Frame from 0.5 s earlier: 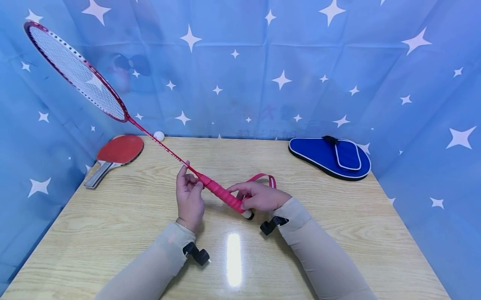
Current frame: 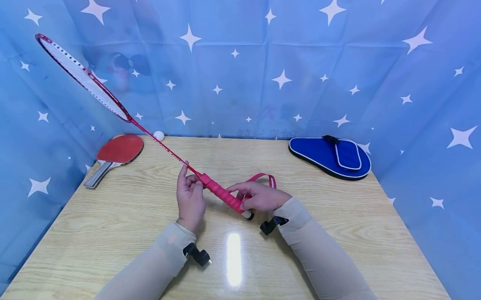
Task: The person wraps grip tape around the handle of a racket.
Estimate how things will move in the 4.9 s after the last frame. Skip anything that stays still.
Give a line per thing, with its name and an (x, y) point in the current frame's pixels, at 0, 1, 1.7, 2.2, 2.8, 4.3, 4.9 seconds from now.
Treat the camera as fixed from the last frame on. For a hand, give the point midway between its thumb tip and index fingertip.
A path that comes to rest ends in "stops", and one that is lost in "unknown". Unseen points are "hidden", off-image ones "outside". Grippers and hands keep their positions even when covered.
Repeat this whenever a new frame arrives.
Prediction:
red badminton racket: (136, 124) (130, 127) (125, 129) (126, 126) (133, 125) (136, 125) (138, 123)
left hand: (198, 171) (202, 172) (203, 170) (205, 170) (210, 171) (205, 173) (205, 173)

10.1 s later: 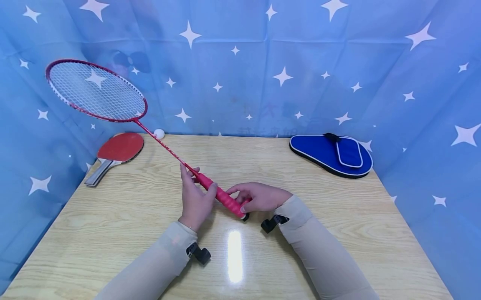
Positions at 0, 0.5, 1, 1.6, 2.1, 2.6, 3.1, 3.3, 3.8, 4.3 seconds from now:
red badminton racket: (141, 125) (136, 126) (135, 127) (135, 126) (134, 128) (134, 129) (133, 128) (134, 127) (131, 129) (131, 130)

